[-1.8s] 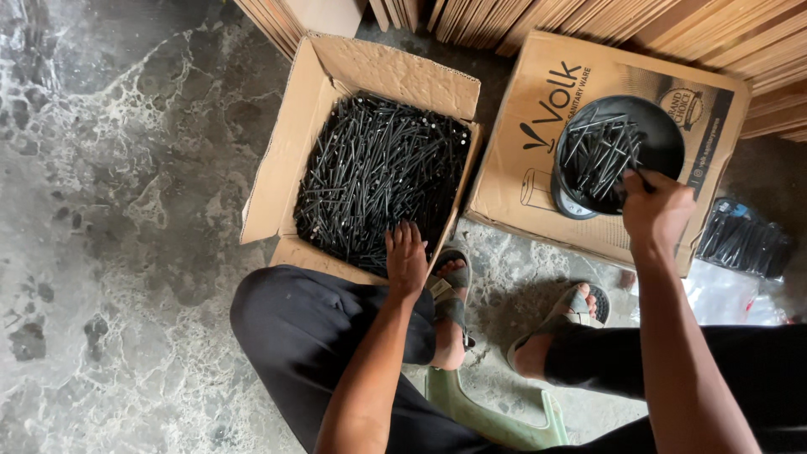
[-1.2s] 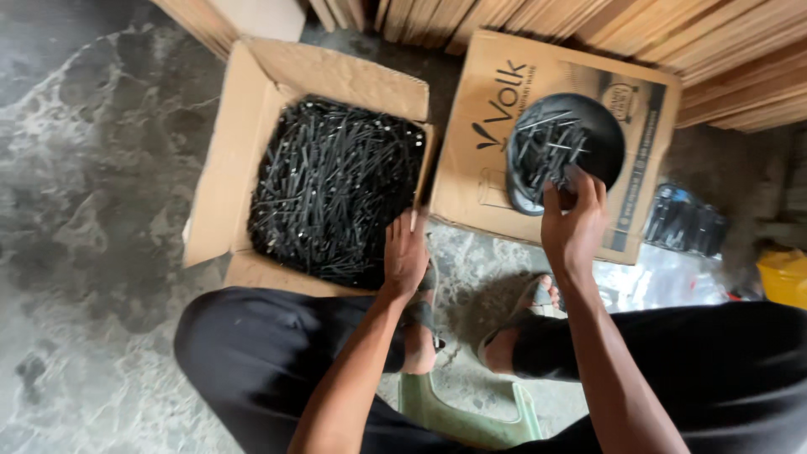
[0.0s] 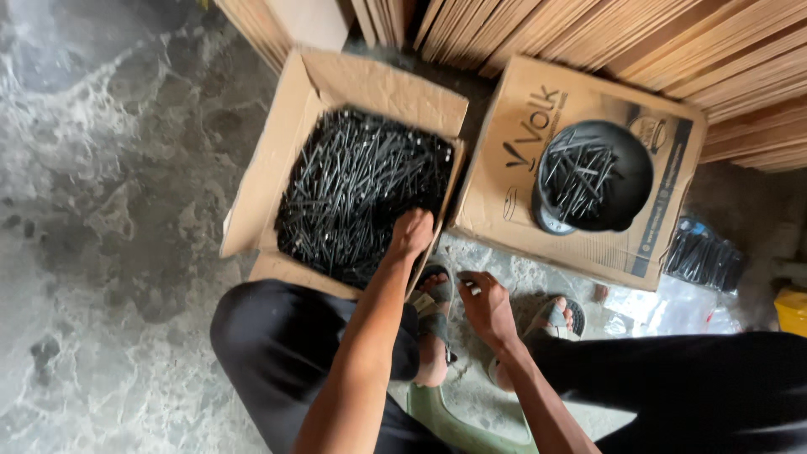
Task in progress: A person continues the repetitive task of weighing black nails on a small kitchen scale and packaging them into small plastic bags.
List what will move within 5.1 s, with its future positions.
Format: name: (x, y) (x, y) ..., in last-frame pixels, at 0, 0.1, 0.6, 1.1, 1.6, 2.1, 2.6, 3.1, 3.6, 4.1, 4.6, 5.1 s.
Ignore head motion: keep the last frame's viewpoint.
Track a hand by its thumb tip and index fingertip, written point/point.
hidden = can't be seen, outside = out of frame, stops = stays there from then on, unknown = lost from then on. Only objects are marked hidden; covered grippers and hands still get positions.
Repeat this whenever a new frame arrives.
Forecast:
long black nail: hidden hidden (418, 208) (516, 232) (577, 201) hidden hidden hidden hidden hidden hidden hidden
pinch of black nails: hidden hidden hidden hidden hidden hidden hidden hidden (418, 216) (478, 224) (597, 196) hidden
left hand: (430, 228)/(426, 228) (422, 227)/(418, 230) (419, 234)/(417, 235) (463, 252)/(462, 221) (461, 244)/(467, 217) (457, 245)/(463, 219) (401, 238)/(396, 232) (419, 214)/(418, 217) (417, 238)/(414, 239) (464, 263)/(458, 240) (501, 277)/(512, 247) (414, 230)/(406, 226)
right hand: (462, 285)/(460, 277) (466, 284)/(463, 275) (463, 261)/(463, 260) (507, 226)/(509, 237) (561, 208)/(568, 220) (585, 187)/(602, 185) (442, 268)/(442, 260) (453, 269)/(450, 262) (436, 239)/(436, 244) (467, 239)/(466, 237) (592, 203)/(604, 200) (481, 241)/(480, 233)

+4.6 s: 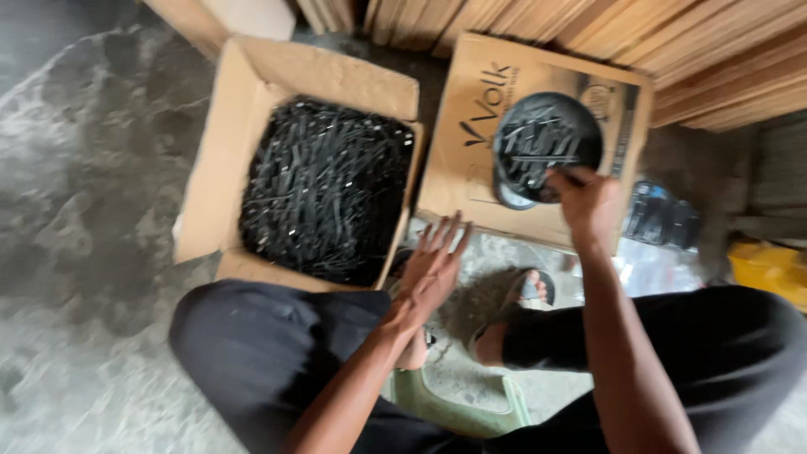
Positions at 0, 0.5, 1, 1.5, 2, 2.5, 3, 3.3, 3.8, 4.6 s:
long black nail: hidden hidden hidden (388, 194) (446, 224) (550, 165) hidden hidden hidden hidden
left hand: (462, 258)/(471, 227) (379, 219)/(371, 216) (376, 229)/(376, 229) (390, 204)/(391, 207) (427, 212)/(431, 202) (465, 245)/(468, 229) (396, 250)/(397, 236) (378, 248)/(379, 244) (369, 231)/(367, 230) (424, 243)/(439, 223)
right hand: (547, 176)/(558, 172) (440, 223)/(440, 216) (406, 253)/(404, 244) (393, 230)/(392, 225) (450, 227)/(451, 223) (549, 178)/(556, 170) (469, 260)/(464, 250) (412, 266)/(411, 257) (410, 267)/(411, 257) (428, 212)/(414, 219)

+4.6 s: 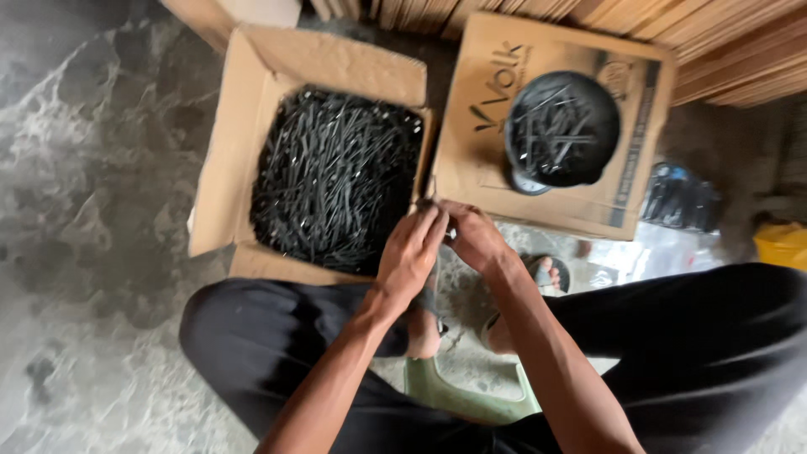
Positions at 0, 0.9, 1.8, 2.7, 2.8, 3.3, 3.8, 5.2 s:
long black nail: (432, 194) (564, 139) hidden hidden hidden hidden hidden hidden
left hand: (433, 228)/(448, 207) (481, 220)/(502, 186) (611, 307)/(612, 275) (538, 284)/(543, 269) (537, 279)/(541, 268) (532, 300)/(553, 266) (574, 291)/(576, 273) (605, 265)/(567, 276)
right hand: (437, 197)/(422, 204) (558, 144)/(571, 131) (634, 317)/(634, 304) (560, 289)/(553, 280) (561, 286)/(558, 279) (628, 263)/(675, 252) (596, 281)/(586, 285) (599, 276)/(588, 275)

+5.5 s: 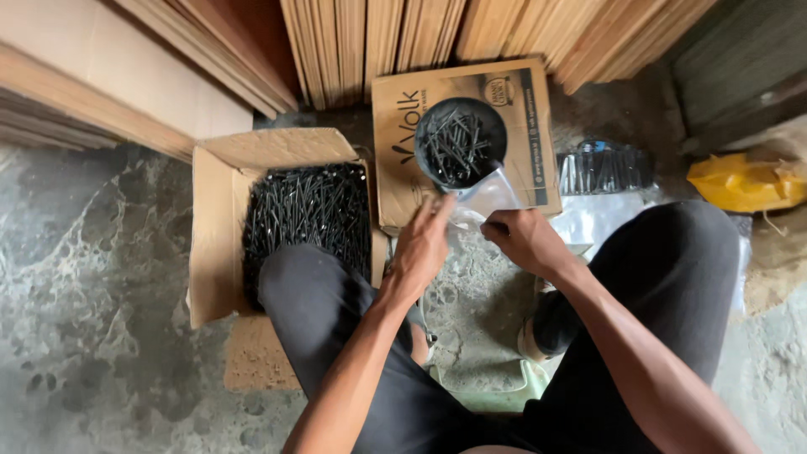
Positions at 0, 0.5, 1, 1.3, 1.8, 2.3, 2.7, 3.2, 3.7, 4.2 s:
small clear plastic bag: (483, 202) (460, 180) (447, 218) (468, 201) (483, 184) (496, 156) (500, 171) (509, 162) (492, 198) (461, 222)
left hand: (440, 230)/(456, 200) (446, 229)/(444, 235) (442, 249)/(439, 251) (452, 212)/(448, 214) (442, 196)/(446, 202) (479, 225)/(464, 227) (456, 217)/(456, 213) (452, 211)/(450, 204) (445, 236)/(443, 219) (435, 237)/(439, 235)
right hand: (485, 227)/(483, 227) (485, 234)/(485, 230) (483, 252)/(499, 243) (492, 217)/(494, 221) (508, 206)/(498, 202) (496, 216)/(496, 200) (496, 221)/(501, 215) (520, 211)/(526, 206) (493, 251)/(502, 220) (482, 240)/(485, 226)

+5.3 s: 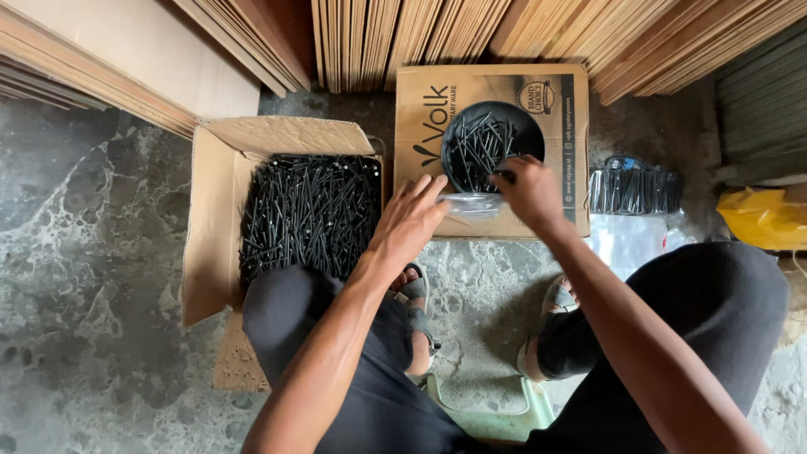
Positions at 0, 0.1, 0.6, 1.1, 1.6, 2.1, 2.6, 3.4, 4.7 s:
small clear plastic bag: (470, 206) (468, 207) (465, 203) (458, 203) (466, 213) (458, 223) (460, 207) (460, 199) (468, 232)
few black nails: hidden hidden (502, 179) (491, 174) (478, 209) (465, 213) (460, 213) hidden hidden
left hand: (438, 218)/(441, 217) (438, 218)/(440, 217) (429, 208)/(434, 217) (420, 204)/(428, 213) (427, 206)/(434, 218) (438, 205)/(438, 221) (433, 206)/(440, 216) (419, 206)/(432, 209) (448, 226)/(464, 231)
right hand: (488, 187)/(496, 177) (484, 189)/(493, 179) (499, 191)/(501, 192) (513, 194)/(508, 189) (508, 217)/(500, 216) (476, 222)/(474, 218) (487, 214)/(483, 208) (490, 205)/(481, 200) (494, 249)/(494, 253)

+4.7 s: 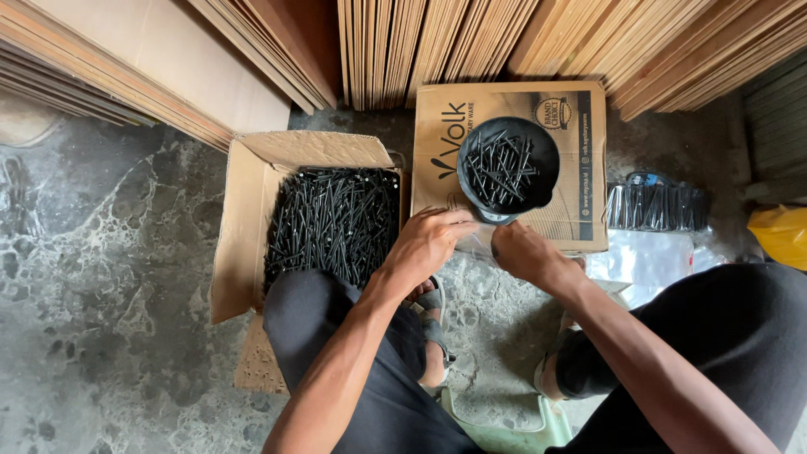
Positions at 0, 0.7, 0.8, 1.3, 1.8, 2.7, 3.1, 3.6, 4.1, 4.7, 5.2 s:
small clear plastic bag: (479, 238) (484, 254) (481, 253) (489, 243) (484, 236) (495, 221) (480, 221) (484, 222) (483, 218) (508, 210) (504, 238)
few black nails: hidden (486, 275) (484, 273) hidden hidden (493, 217) (476, 224) (483, 230) hidden hidden hidden
small bunch of black nails: hidden hidden hidden hidden hidden hidden hidden (498, 185) (520, 182) (506, 223) (492, 226)
left hand: (458, 231)/(474, 236) (470, 236)/(489, 241) (470, 234)/(489, 241) (465, 232)/(489, 237) (464, 230)/(485, 238) (461, 224)/(475, 229) (458, 217)/(470, 219) (451, 221)/(471, 215) (469, 222)/(463, 220) (486, 211)/(484, 216) (498, 233)/(494, 232)
right hand: (506, 257)/(506, 261) (509, 269)/(512, 280) (509, 268)/(513, 280) (519, 239)/(515, 242) (513, 239)/(511, 248) (516, 216)/(517, 214) (494, 223)/(493, 221) (519, 214)/(511, 216) (554, 195)/(547, 189) (498, 228)/(493, 224) (509, 212)/(508, 203)

